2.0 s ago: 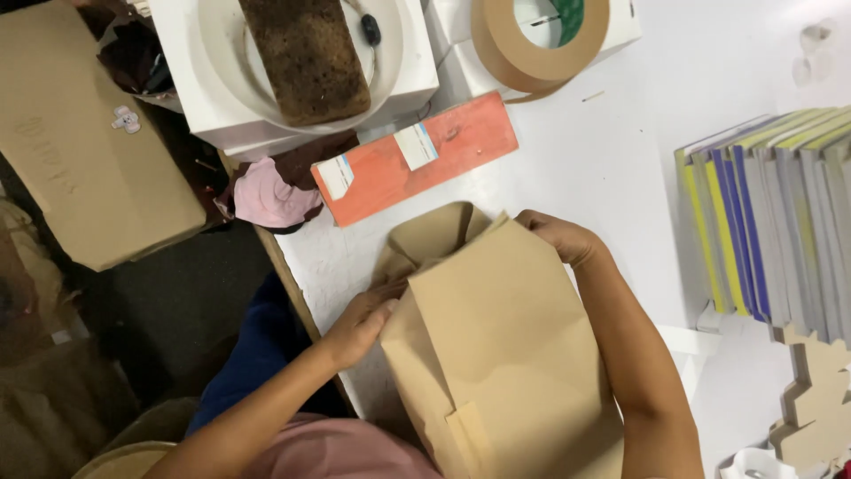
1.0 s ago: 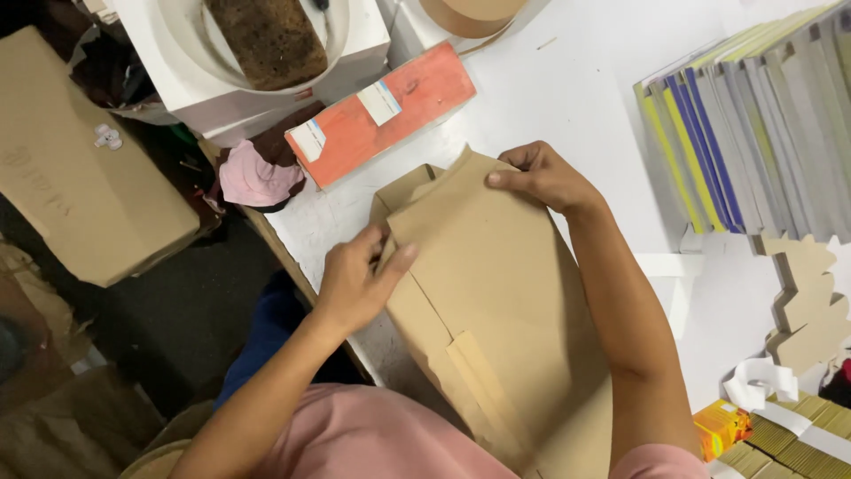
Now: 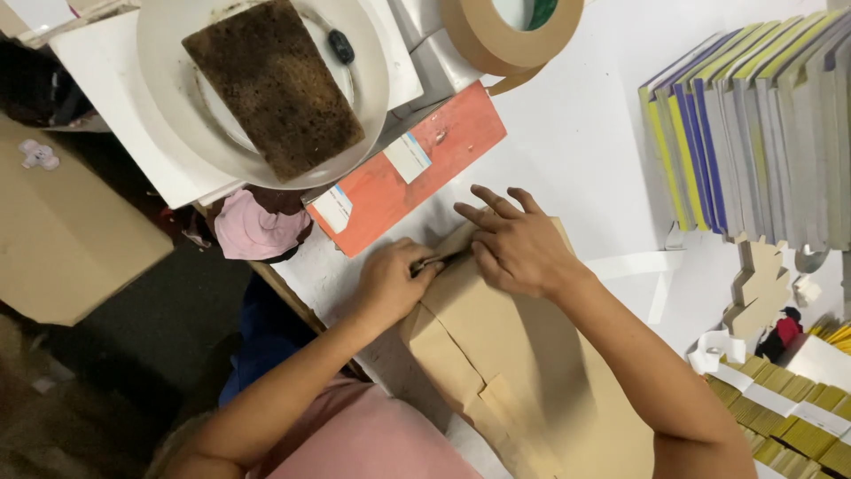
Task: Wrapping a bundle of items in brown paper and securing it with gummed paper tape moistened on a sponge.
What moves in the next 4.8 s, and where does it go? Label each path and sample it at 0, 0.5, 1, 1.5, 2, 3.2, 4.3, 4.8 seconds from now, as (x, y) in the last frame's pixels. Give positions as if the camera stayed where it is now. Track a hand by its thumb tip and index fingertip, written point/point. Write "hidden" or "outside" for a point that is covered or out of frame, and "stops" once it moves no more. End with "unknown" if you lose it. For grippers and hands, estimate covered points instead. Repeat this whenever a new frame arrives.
brown paper-wrapped bundle: (545, 379) (543, 379) (528, 382) (516, 379) stops
roll of brown paper tape: (513, 16) (513, 16) (513, 16) (526, 26) outside outside (502, 63) (502, 63)
strip of gummed paper tape: hidden hidden hidden hidden hidden (477, 432) (187, 456) (227, 90)
left hand: (440, 269)/(431, 246) (432, 313)/(431, 285) (350, 330)/(359, 294) (238, 422)/(251, 399) outside outside (252, 355)/(312, 306) (107, 57)/outside
right hand: (482, 247)/(475, 235) (475, 242)/(486, 250) (478, 233)/(480, 225) (524, 114)/(538, 68) outside/(541, 421) outside (267, 408)/(247, 387) (351, 170)/(325, 163)

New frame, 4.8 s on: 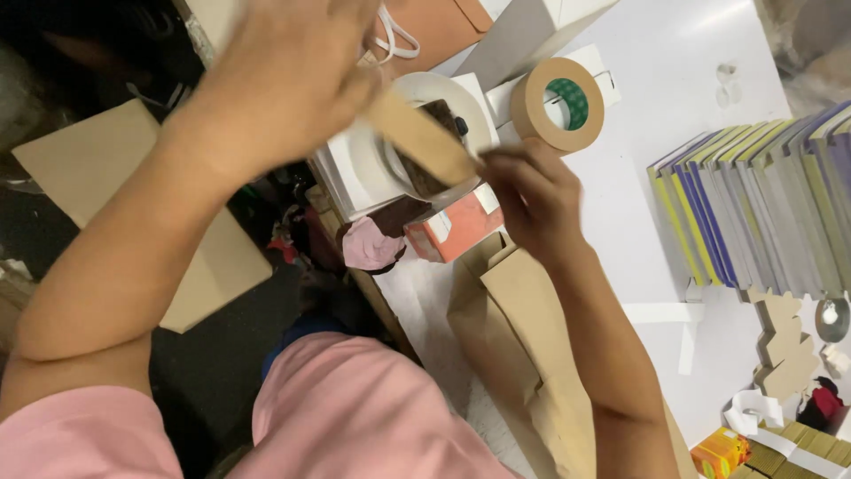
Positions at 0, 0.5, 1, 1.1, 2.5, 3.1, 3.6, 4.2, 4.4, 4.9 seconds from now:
brown paper-wrapped bundle: (552, 366) (552, 366) (552, 366) (552, 366) (564, 382) (575, 400) (579, 398) (593, 395) (591, 393) (584, 401)
strip of gummed paper tape: (415, 133) (421, 124) (417, 124) (410, 117) (569, 354) (582, 367) (582, 367) (582, 367) (567, 389) (522, 323)
left hand: (389, 115)/(390, 74) (410, 220)/(424, 146) (415, 217)/(433, 139) (418, 221)/(441, 150) (506, 327)/(487, 303) (493, 303)/(467, 273) (503, 293)/(504, 290) (536, 302)/(534, 294) (543, 283)/(531, 296) (526, 264)/(530, 292)
right hand: (488, 183)/(478, 177) (438, 206)/(427, 170) (455, 183)/(447, 177) (453, 177)/(442, 171) (660, 326)/(646, 320) (544, 300)/(537, 291) (539, 277)/(538, 277) (555, 413)/(573, 381) (540, 427)/(546, 407) (561, 300)/(571, 286)

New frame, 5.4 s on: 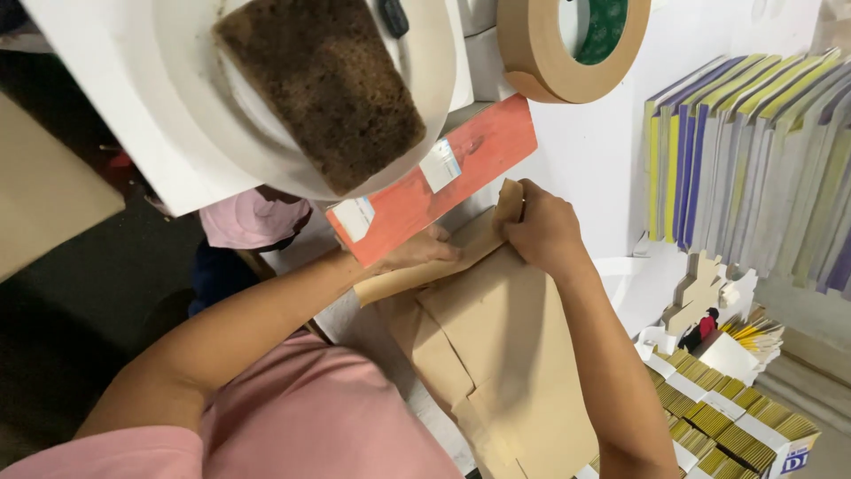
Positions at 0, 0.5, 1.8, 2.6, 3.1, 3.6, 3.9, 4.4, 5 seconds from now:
brown paper-wrapped bundle: (505, 366) (508, 355) (516, 357) (508, 377) (509, 409) (492, 367) (460, 347) (416, 304) (428, 345)
strip of gummed paper tape: (445, 263) (454, 266) (468, 270) (453, 271) hidden hidden hidden hidden hidden
left hand: (462, 258)/(451, 251) (462, 255)/(484, 235) (424, 330)/(445, 274) (393, 336)/(403, 310) (421, 436)/(393, 350) outside/(508, 422) (515, 402)/(536, 346) (514, 425)/(547, 373) outside
right hand: (503, 226)/(510, 199) (499, 216)/(530, 158) (531, 218)/(523, 211) (432, 319)/(423, 309) outside/(585, 463) outside (574, 450)/(574, 432) (558, 407)/(553, 386) (545, 449)/(539, 414)

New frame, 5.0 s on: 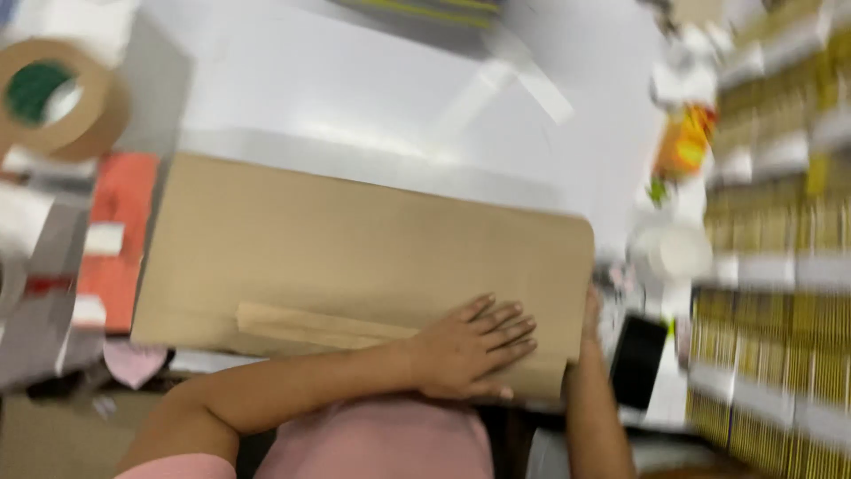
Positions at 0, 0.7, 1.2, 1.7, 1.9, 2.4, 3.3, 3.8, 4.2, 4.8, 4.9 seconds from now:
brown paper-wrapped bundle: (366, 273) (404, 304) (390, 327) (402, 318) (387, 320) (370, 310) (390, 329) (322, 288) (288, 235) (278, 255) (281, 255)
left hand: (498, 386)/(523, 330) (499, 251)/(488, 264) (460, 319)/(448, 307) (483, 310)/(474, 300) (499, 309)/(481, 292) (481, 343)/(459, 314) (511, 335)/(490, 323) (521, 298)/(482, 281) (489, 271)/(471, 258) (458, 252)/(465, 242) (459, 251)/(465, 240)
right hand: (629, 250)/(606, 227) (399, 423)/(409, 405) (481, 372)/(460, 343) (454, 386)/(453, 374) (485, 371)/(461, 358) (452, 348)/(474, 357) (490, 298)/(459, 270) (455, 334)/(455, 326) (462, 334)/(472, 313) (467, 324)/(465, 292) (465, 344)/(460, 308)

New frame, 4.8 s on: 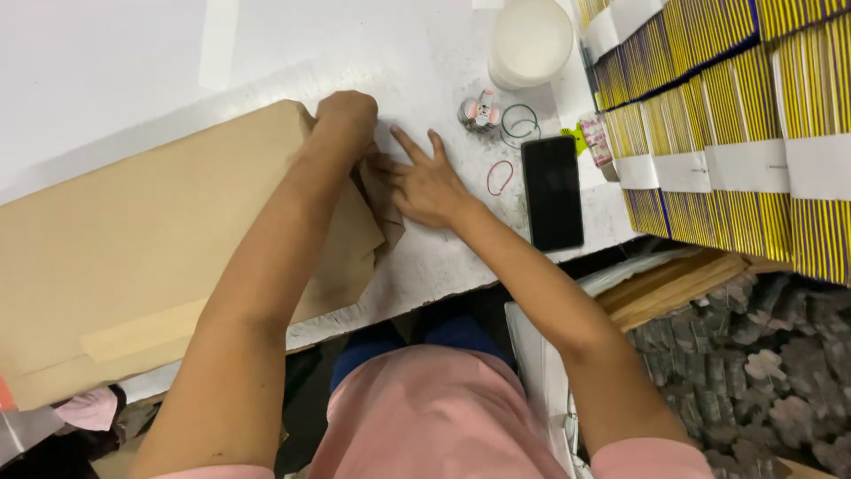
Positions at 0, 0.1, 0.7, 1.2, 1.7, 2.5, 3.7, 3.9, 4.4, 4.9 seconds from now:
brown paper-wrapped bundle: (173, 253) (173, 251) (190, 240) (195, 228) (192, 224) (193, 240) (221, 221) (229, 213) (257, 183) (105, 262)
left hand: (359, 141)/(362, 126) (358, 138)/(359, 125) (378, 194)/(396, 161) (367, 217)/(363, 201) (366, 228)/(369, 215) (363, 220)/(346, 211) (232, 217)/(182, 170) (125, 269)/(70, 233) outside outside/(54, 418)
right hand: (399, 200)/(376, 172) (407, 219)/(380, 189) (424, 223)/(408, 207) (380, 230)/(374, 230) (376, 225)/(377, 214) (368, 228)/(362, 218) (396, 170)/(374, 169) (382, 150)/(368, 156) (351, 149)/(397, 150) (124, 447)/(144, 341)

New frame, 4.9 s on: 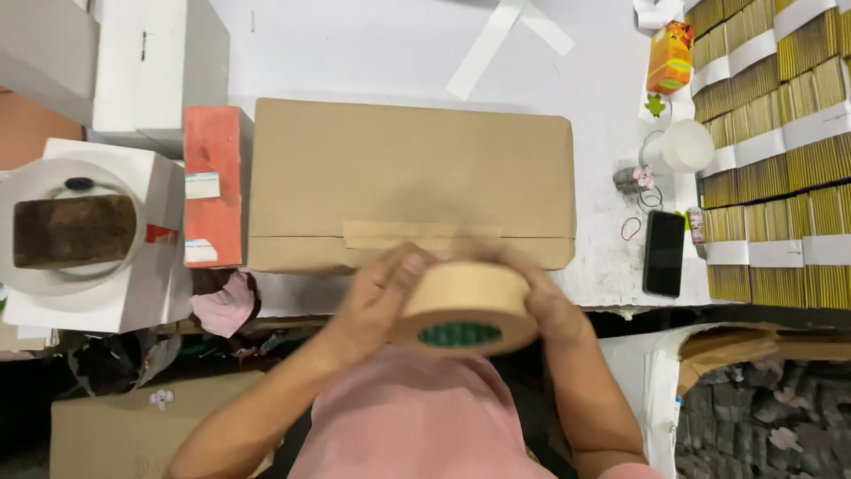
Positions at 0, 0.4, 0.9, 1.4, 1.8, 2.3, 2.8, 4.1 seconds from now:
roll of brown paper tape: (465, 310) (531, 344) (542, 339) (563, 332) (394, 219) (200, 62) stops
strip of gummed paper tape: hidden hidden (537, 220) (464, 249) (338, 366) outside (114, 326) (86, 192)
left hand: (404, 261)/(429, 273) (489, 342)/(491, 314) (514, 154)/(510, 152) (532, 335)/(531, 325) (343, 376)/(345, 361) (132, 418)/(84, 377) (79, 295)/(50, 227) (192, 268)/(153, 203)
right hand: (539, 297)/(490, 247) (545, 358)/(521, 312) (558, 315)/(545, 300) (559, 319)/(542, 323) (396, 236)/(377, 197) (162, 182)/(125, 157) (180, 291)/(180, 293) (168, 210)/(152, 212)

